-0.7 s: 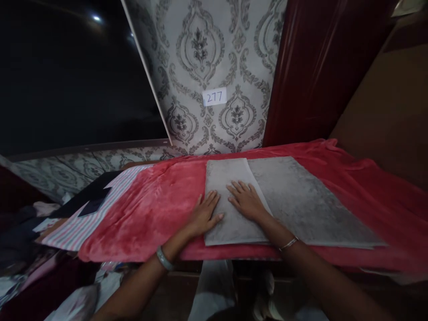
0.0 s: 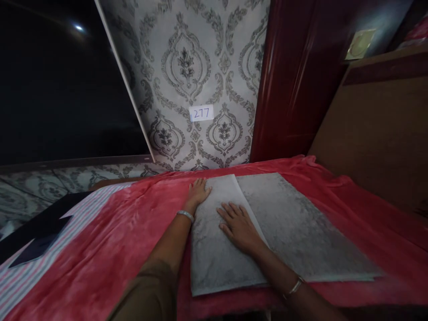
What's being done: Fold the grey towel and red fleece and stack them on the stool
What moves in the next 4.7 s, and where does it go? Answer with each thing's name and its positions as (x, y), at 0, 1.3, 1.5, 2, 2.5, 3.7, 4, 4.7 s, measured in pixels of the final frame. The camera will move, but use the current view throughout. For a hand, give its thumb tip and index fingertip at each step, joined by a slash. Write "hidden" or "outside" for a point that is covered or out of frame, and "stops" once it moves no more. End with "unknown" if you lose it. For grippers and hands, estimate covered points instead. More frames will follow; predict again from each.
grey towel: (262, 227) (262, 227) (262, 227) (262, 227) (262, 227) (261, 228) (244, 234) (238, 222)
left hand: (210, 187)/(205, 179) (216, 197)/(213, 188) (216, 196)/(212, 188) (216, 194)/(214, 186) (251, 217)/(248, 201) (254, 214)/(253, 202) (212, 187)/(226, 186) (226, 200)/(227, 187)
right hand: (221, 225)/(216, 210) (223, 182)/(229, 175) (225, 184)/(229, 176) (258, 219)/(256, 204) (323, 227)/(325, 212) (329, 223)/(314, 216) (259, 219)/(245, 209) (252, 267)/(228, 235)

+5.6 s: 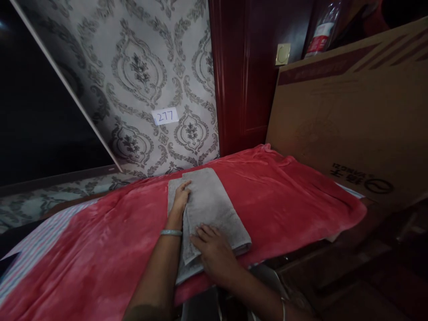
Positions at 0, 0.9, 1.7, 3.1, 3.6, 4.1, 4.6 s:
left hand: (190, 191)/(191, 181) (189, 193)/(191, 182) (188, 192)/(190, 182) (191, 213)/(185, 193) (190, 214)/(186, 194) (186, 213)/(179, 196) (189, 217)/(194, 207)
right hand: (202, 250)/(187, 238) (253, 245)/(233, 219) (253, 244)/(236, 219) (235, 217)/(234, 196) (218, 221)/(217, 204) (205, 229)/(203, 210) (202, 239)/(199, 217)

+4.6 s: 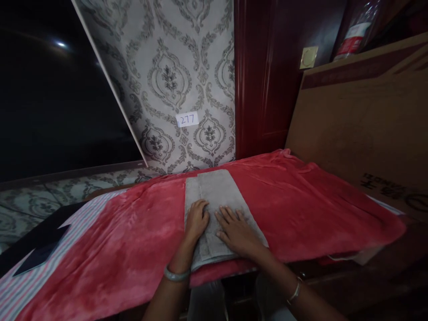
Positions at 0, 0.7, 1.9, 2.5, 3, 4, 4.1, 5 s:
left hand: (204, 213)/(209, 203) (233, 191)/(230, 182) (220, 184)/(213, 177) (211, 188)/(208, 181) (211, 190)/(209, 182) (222, 209)/(216, 196) (222, 214)/(215, 200) (220, 213)/(214, 199)
right hand: (216, 233)/(215, 213) (219, 227)/(216, 209) (220, 228)/(216, 210) (215, 185)/(211, 177) (218, 180)/(224, 174) (219, 200)/(218, 190) (218, 200)/(219, 190) (230, 228)/(226, 211)

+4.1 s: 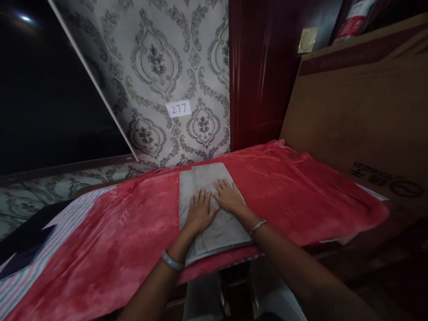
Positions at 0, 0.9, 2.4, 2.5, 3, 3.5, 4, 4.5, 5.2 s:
left hand: (217, 207)/(210, 193) (215, 206)/(209, 193) (220, 233)/(216, 208) (220, 233)/(215, 209) (215, 186)/(209, 178) (207, 179)/(202, 173) stops
right hand: (213, 193)/(214, 183) (225, 221)/(221, 204) (226, 221)/(219, 204) (225, 220)/(219, 205) (226, 220)/(219, 205) (222, 194)/(214, 189) (209, 174)/(210, 167) (221, 172)/(223, 167) (218, 187)/(221, 178)

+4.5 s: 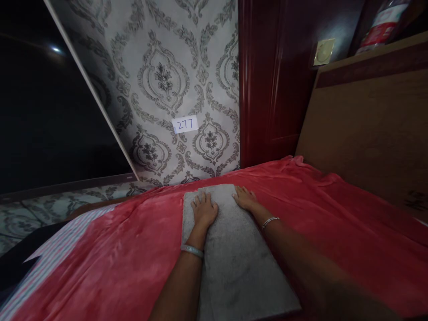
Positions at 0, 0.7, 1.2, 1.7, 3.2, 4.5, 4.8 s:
left hand: (214, 204)/(208, 194) (215, 203)/(209, 193) (227, 225)/(221, 212) (238, 266)/(235, 236) outside/(232, 299) (242, 277)/(246, 281) (239, 285)/(247, 279)
right hand: (232, 194)/(234, 186) (230, 216)/(232, 203) (244, 243)/(244, 222) (257, 275)/(250, 245) outside (264, 312)/(257, 318) (261, 296)/(255, 298)

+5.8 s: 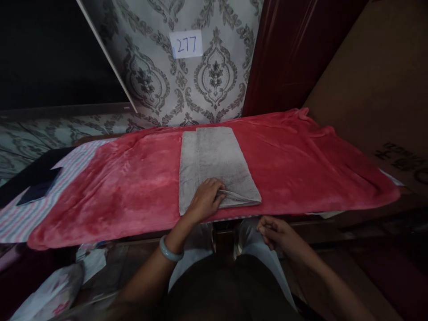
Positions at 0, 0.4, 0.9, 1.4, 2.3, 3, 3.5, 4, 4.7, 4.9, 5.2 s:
left hand: (223, 195)/(225, 193) (223, 193)/(223, 194) (221, 190)/(222, 191) (221, 201)/(223, 200) (224, 201)/(218, 178) (222, 148)/(219, 139) (208, 136)/(201, 131) (212, 151)/(209, 142) (211, 171)/(214, 159) (202, 185)/(210, 173) (184, 189)/(195, 178)
right hand: (256, 228)/(260, 232) (286, 214)/(286, 220) (318, 211)/(316, 216) (323, 217)/(315, 212) (223, 178)/(218, 165) (208, 185)/(202, 168) (208, 184)/(202, 169) (208, 184)/(203, 170) (214, 214)/(203, 197) (219, 218)/(209, 205) (259, 183)/(250, 176)

